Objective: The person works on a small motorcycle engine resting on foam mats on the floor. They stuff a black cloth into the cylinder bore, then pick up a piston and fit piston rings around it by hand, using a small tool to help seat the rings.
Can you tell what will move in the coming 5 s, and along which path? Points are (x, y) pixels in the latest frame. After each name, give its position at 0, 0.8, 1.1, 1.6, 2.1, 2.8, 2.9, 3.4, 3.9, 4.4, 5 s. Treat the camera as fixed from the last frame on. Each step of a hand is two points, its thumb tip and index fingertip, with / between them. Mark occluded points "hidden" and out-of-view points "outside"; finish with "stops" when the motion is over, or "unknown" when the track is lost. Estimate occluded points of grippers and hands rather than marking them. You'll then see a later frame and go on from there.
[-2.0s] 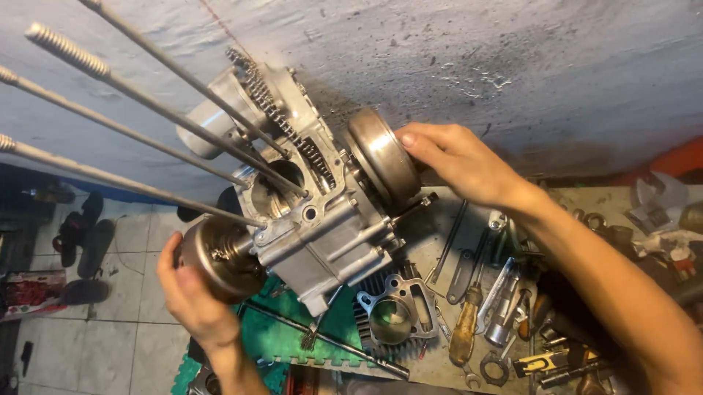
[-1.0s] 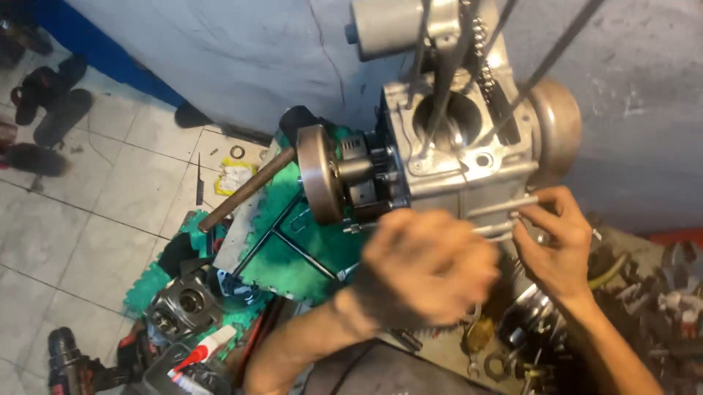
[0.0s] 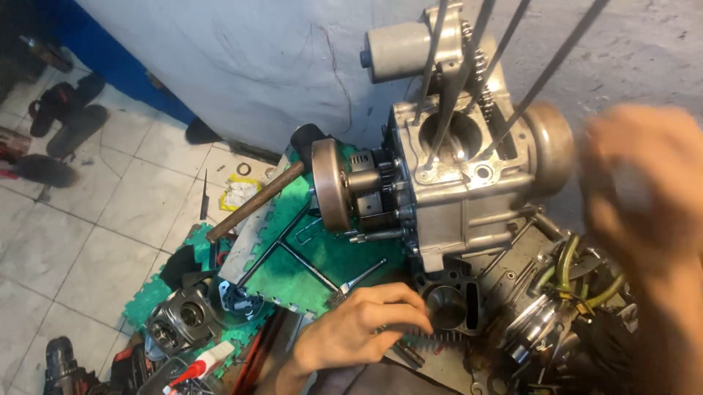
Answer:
metal timing chain: (480, 77) (566, 59) (566, 188) (512, 184) (512, 184) (512, 184) (512, 184) (512, 184) (512, 184) (512, 184) (535, 174)
left hand: (406, 340)/(422, 331) (459, 345)/(468, 334) (459, 339)/(468, 327) (431, 319)/(443, 307) (283, 268)/(278, 262) (302, 182)/(316, 158) (304, 204)/(313, 176) (395, 281)/(394, 275) (453, 317)/(463, 275) (476, 354)/(486, 341) (468, 292)/(454, 284)
right hand: (583, 145)/(588, 140) outside (643, 317)/(633, 284) (530, 299)/(529, 296) (410, 323)/(415, 308) (502, 298)/(498, 282) (494, 299)/(493, 283) (551, 287)/(544, 252) (544, 297)/(540, 276) (512, 220)/(536, 200) (535, 211)/(558, 206)

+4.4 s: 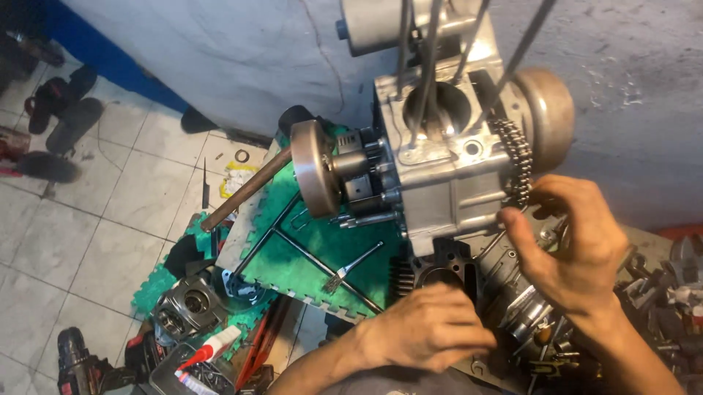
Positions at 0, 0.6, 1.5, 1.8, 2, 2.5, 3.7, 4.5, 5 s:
metal timing chain: (516, 159) (518, 158) (511, 185) (513, 166) stops
dark gray rag: hidden hidden hidden hidden hidden hidden (642, 392) (477, 362) hidden
left hand: (474, 347)/(485, 333) (458, 290)/(442, 282) (464, 277)/(454, 274) (424, 279)/(414, 275) (401, 290)/(397, 282) (400, 275)/(395, 267) (564, 382)/(594, 349) outside/(489, 383) (415, 382)/(426, 368)
right hand: (509, 206)/(536, 184) (532, 197)/(558, 191) (516, 269)/(530, 247) (496, 284)/(492, 267) (494, 304)/(497, 282) (561, 282)/(571, 266) outside/(627, 368) (554, 375)/(541, 357) unknown

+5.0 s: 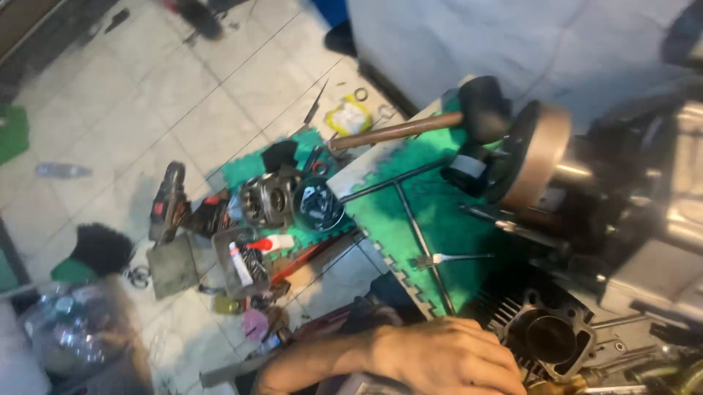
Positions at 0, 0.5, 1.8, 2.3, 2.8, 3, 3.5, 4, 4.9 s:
black fabric scrap: (279, 155) (280, 148) (574, 301) outside outside outside outside outside outside
left hand: outside/(507, 393) (275, 151)/(267, 150) (553, 303)/(545, 278) outside outside outside outside outside outside

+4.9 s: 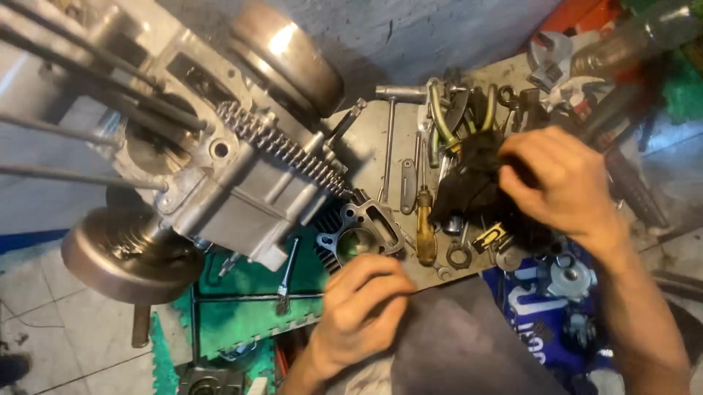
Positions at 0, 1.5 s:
black fabric scrap: (475, 181) (501, 183)
left hand: (403, 298)/(406, 289) (457, 296)/(471, 276)
right hand: (497, 178)/(499, 162) (661, 290)/(646, 269)

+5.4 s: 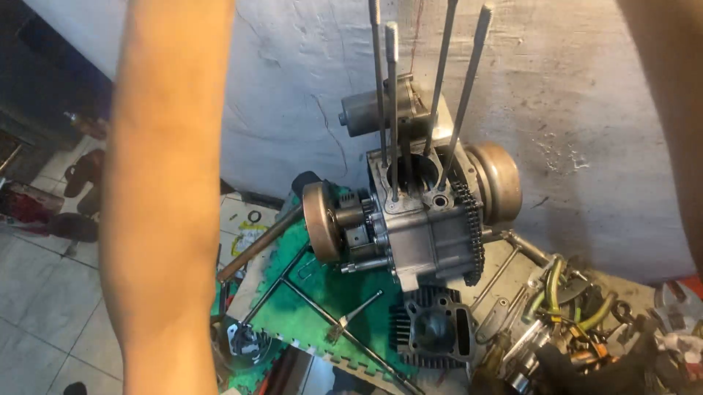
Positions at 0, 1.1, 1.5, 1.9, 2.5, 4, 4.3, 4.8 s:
black cloth: hidden (393, 75) (395, 127) (410, 127) (421, 207) (421, 176) (425, 203) (422, 199)

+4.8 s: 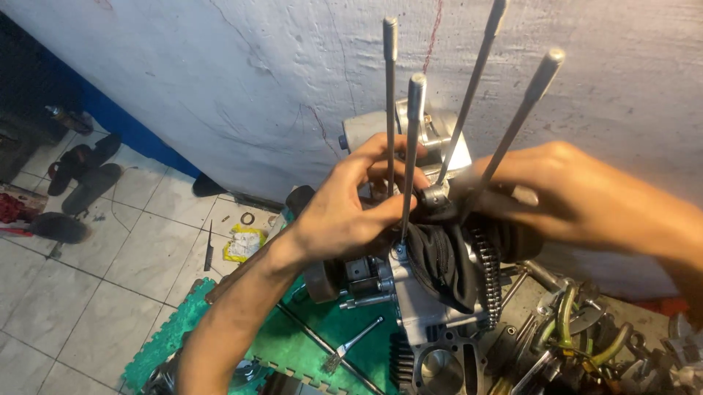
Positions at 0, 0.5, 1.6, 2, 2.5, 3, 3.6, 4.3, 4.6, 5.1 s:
black cloth: (439, 252) (444, 258) (445, 245) (444, 237) (433, 201) (443, 209) (450, 210) (448, 210) (446, 216) (442, 217)
left hand: (412, 202)/(425, 150) (415, 206)/(428, 180) (410, 207)/(396, 151) (384, 209)/(396, 192) (487, 267)/(482, 224) (405, 280)/(413, 280) (402, 227)/(413, 203) (404, 214)/(412, 191) (374, 187)/(370, 179) (397, 214)/(392, 211)
right hand: (485, 211)/(455, 197) (478, 177)/(477, 165) (484, 191)/(465, 184) (538, 203)/(487, 187) (487, 197)/(488, 175) (479, 306)/(473, 245) (492, 227)/(488, 201) (486, 220)/(458, 190) (501, 227)/(493, 200) (486, 249)/(481, 230)

